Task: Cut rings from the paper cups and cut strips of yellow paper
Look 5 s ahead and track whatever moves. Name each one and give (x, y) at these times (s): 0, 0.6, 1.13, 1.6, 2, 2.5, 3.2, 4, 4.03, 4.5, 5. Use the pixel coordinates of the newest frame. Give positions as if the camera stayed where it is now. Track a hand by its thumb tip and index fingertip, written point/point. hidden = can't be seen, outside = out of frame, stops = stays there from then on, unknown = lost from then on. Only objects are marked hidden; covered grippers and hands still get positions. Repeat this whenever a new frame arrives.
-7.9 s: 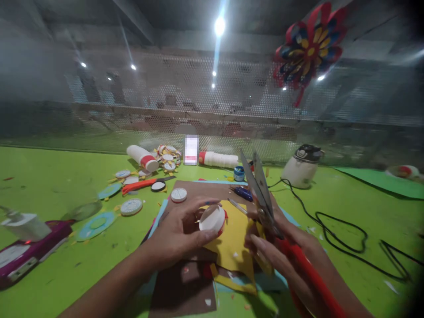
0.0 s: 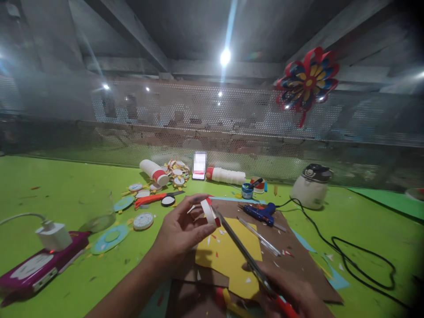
large scissors with red and yellow handles: hidden hidden (259, 267) (262, 270) (262, 271) (261, 271) (263, 270) (263, 272) (263, 272) (262, 272) (274, 264)
left hand: (215, 226)/(208, 198) (212, 222)/(205, 195) (214, 228)/(210, 200) (217, 231)/(212, 204) (217, 232)/(213, 203) (216, 231)/(213, 202) (217, 233)/(216, 201) (216, 235)/(214, 202) (217, 235)/(214, 202) (216, 230)/(214, 202) (217, 232)/(212, 209)

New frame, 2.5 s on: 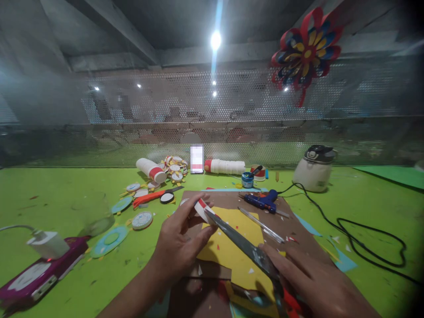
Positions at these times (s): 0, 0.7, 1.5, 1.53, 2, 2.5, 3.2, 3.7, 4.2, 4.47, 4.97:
white and red paper cup base: (204, 210) (206, 212) (206, 213) (206, 213) (204, 212) (206, 214) (194, 202) (196, 206) (228, 232) (230, 237) (237, 237)
large scissors with red and yellow handles: (263, 261) (264, 261) (265, 263) (265, 263) (264, 262) (276, 253) (270, 253) (276, 241) (266, 236) (260, 233) (251, 228)
left hand: (212, 227)/(207, 196) (212, 228)/(209, 194) (212, 230)/(208, 196) (212, 230)/(208, 196) (212, 225)/(208, 195) (211, 227)/(205, 204) (189, 203)/(192, 190) (195, 211)/(197, 192) (234, 258)/(230, 214) (238, 265)/(232, 221) (226, 239)/(230, 217)
right hand: (282, 287)/(260, 250) (288, 280)/(263, 249) (285, 286)/(261, 252) (286, 286)/(260, 252) (278, 290)/(258, 254) (277, 264)/(258, 237) (276, 258)/(258, 241) (266, 248)/(257, 238) (252, 244)/(249, 242) (247, 243)/(235, 227) (258, 236)/(242, 209)

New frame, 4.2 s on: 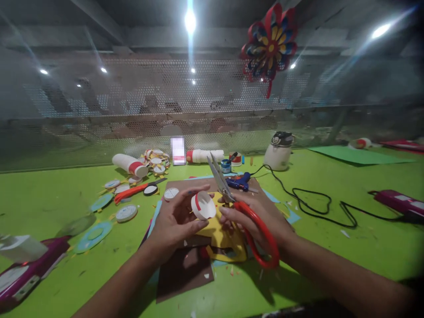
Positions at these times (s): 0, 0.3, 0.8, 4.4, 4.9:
white and red paper cup base: (203, 206) (205, 209) (212, 209) (185, 197) (185, 198)
large scissors with red and yellow handles: (232, 204) (229, 202) (223, 201) (228, 235) (229, 235)
left hand: (208, 223)/(204, 192) (211, 227)/(206, 196) (203, 211)/(206, 195) (181, 199)/(188, 186) (181, 200)/(187, 187)
right hand: (221, 211)/(221, 211) (219, 212)/(209, 202) (228, 206)/(215, 187) (227, 234)/(223, 259) unknown

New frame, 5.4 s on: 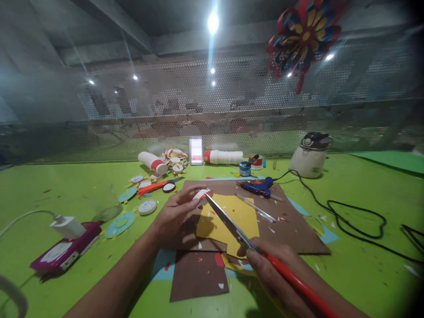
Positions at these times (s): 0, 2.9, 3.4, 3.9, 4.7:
large scissors with red and yellow handles: (250, 247) hidden (260, 251) (258, 250) (256, 249)
left hand: (200, 201)/(207, 189) (194, 209)/(207, 191) stops

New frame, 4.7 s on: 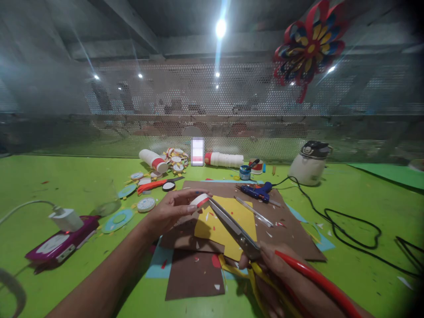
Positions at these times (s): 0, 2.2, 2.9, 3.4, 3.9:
white and red paper cup base: (199, 201) (207, 198) (208, 196) (204, 194) (209, 199)
large scissors with red and yellow handles: (254, 251) hidden hidden hidden (267, 235)
left hand: (197, 209)/(208, 193) (209, 209)/(212, 185) (210, 208)/(212, 185) (206, 205)/(207, 183) (208, 212)/(211, 187)

